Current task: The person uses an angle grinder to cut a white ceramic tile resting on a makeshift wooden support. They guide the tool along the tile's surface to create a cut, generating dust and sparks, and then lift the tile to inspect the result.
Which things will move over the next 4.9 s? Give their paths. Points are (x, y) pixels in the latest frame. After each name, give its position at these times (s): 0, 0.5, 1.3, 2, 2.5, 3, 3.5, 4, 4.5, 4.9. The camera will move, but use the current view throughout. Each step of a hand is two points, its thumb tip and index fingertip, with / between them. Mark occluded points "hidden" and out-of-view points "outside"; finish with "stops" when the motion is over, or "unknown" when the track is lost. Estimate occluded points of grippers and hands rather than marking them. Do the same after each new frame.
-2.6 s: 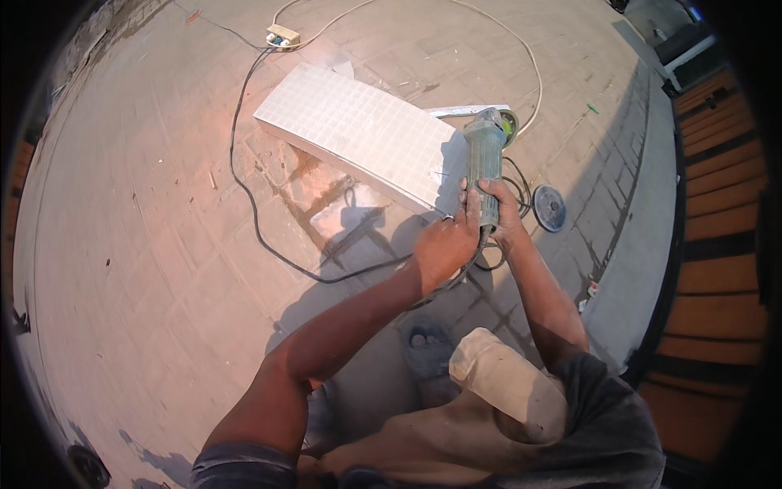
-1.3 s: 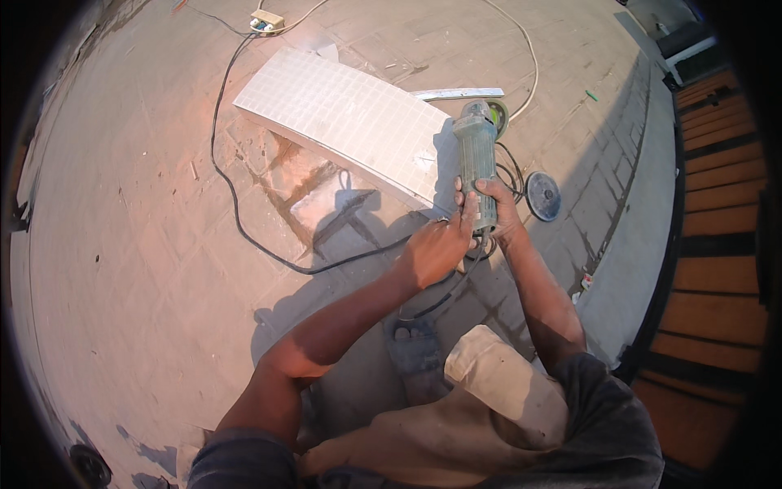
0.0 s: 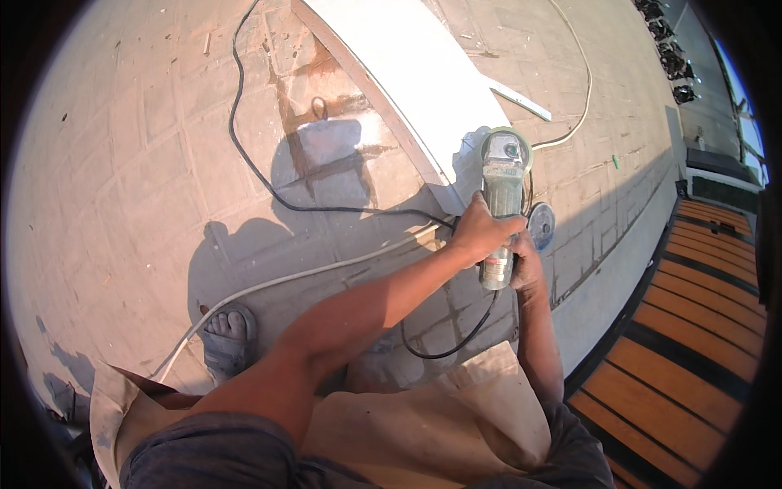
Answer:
left hand: (521, 221)/(496, 205) (516, 208)/(487, 198) stops
right hand: (506, 239)/(494, 220) (502, 224)/(495, 213) stops

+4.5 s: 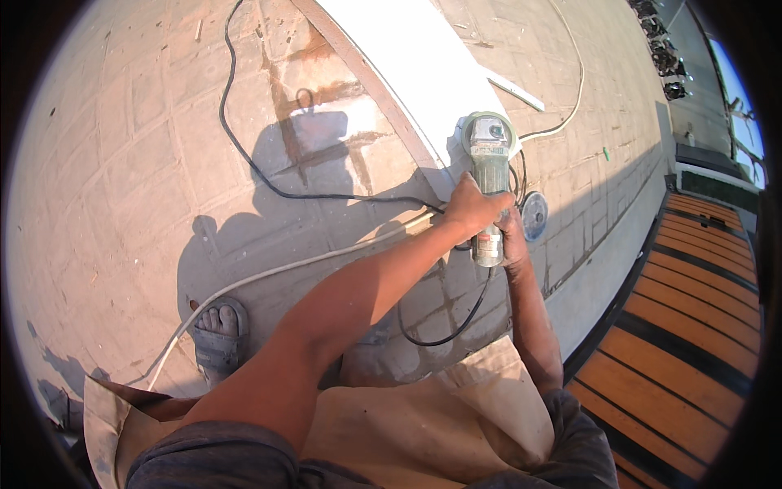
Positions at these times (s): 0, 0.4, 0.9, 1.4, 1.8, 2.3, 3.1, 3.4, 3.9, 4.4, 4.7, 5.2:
left hand: (509, 197)/(482, 187) (510, 194)/(481, 183) (510, 195)/(482, 184) (509, 194)/(477, 181) (510, 193)/(474, 180) (507, 193)/(471, 181) (504, 190)/(468, 178) stops

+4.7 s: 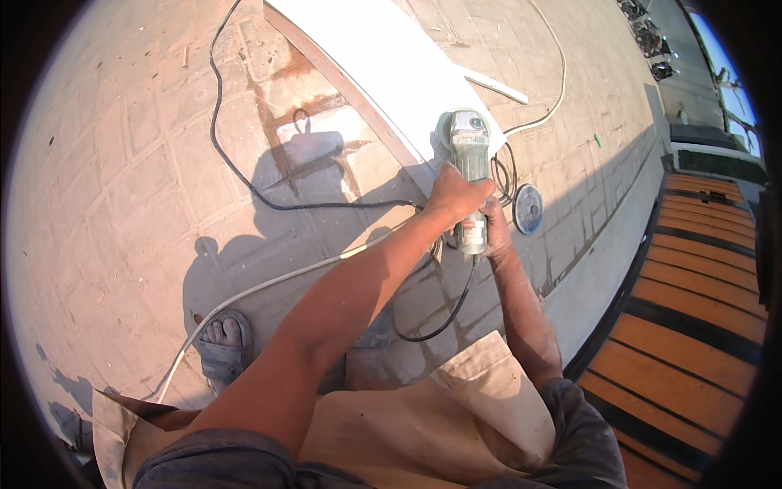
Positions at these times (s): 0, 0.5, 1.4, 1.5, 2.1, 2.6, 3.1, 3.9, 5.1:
left hand: (487, 186)/(453, 177) (487, 184)/(452, 176) (490, 185)/(460, 180) (490, 184)/(460, 178) (486, 181)/(467, 176) (489, 184)/(476, 184) stops

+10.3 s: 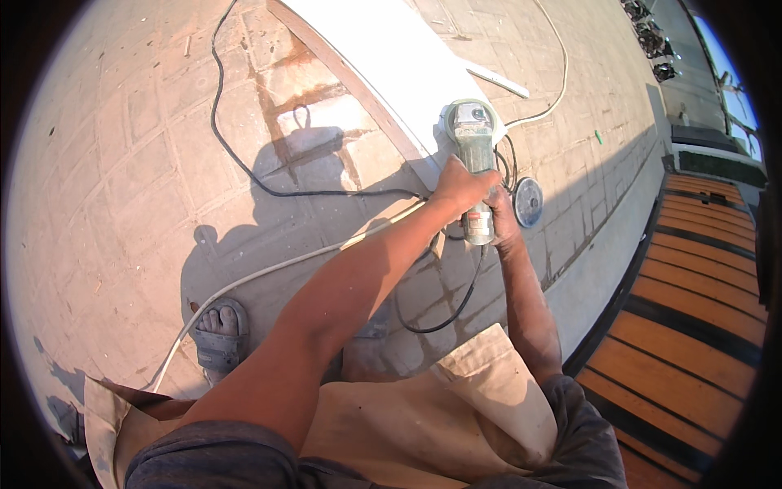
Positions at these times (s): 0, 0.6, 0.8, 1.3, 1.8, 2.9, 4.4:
left hand: (492, 175)/(471, 168) (490, 174)/(473, 170) (493, 173)/(474, 169) (491, 172)/(461, 167) (488, 171)/(457, 165) (484, 170)/(455, 161) (474, 167)/(460, 159)
right hand: (481, 192)/(469, 185) (482, 190)/(468, 183) (482, 189)/(468, 182) (478, 187)/(467, 180) (478, 186)/(465, 176) (473, 188)/(460, 178) (467, 188)/(454, 177)

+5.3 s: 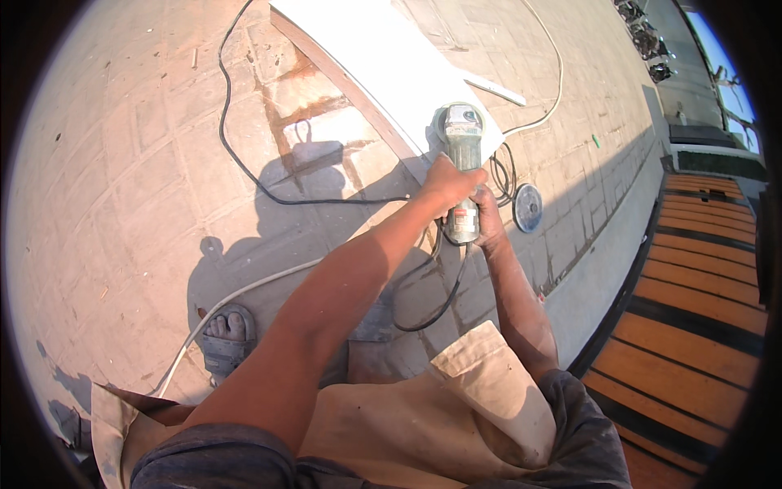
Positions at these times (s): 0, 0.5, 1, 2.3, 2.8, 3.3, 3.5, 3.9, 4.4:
left hand: (476, 174)/(463, 171) (485, 175)/(457, 170) (480, 179)/(465, 173) (482, 178)/(462, 185) (485, 180)/(467, 187) (488, 179)/(468, 186) (488, 180)/(467, 186) (489, 179)/(469, 185) (481, 177)/(464, 178)

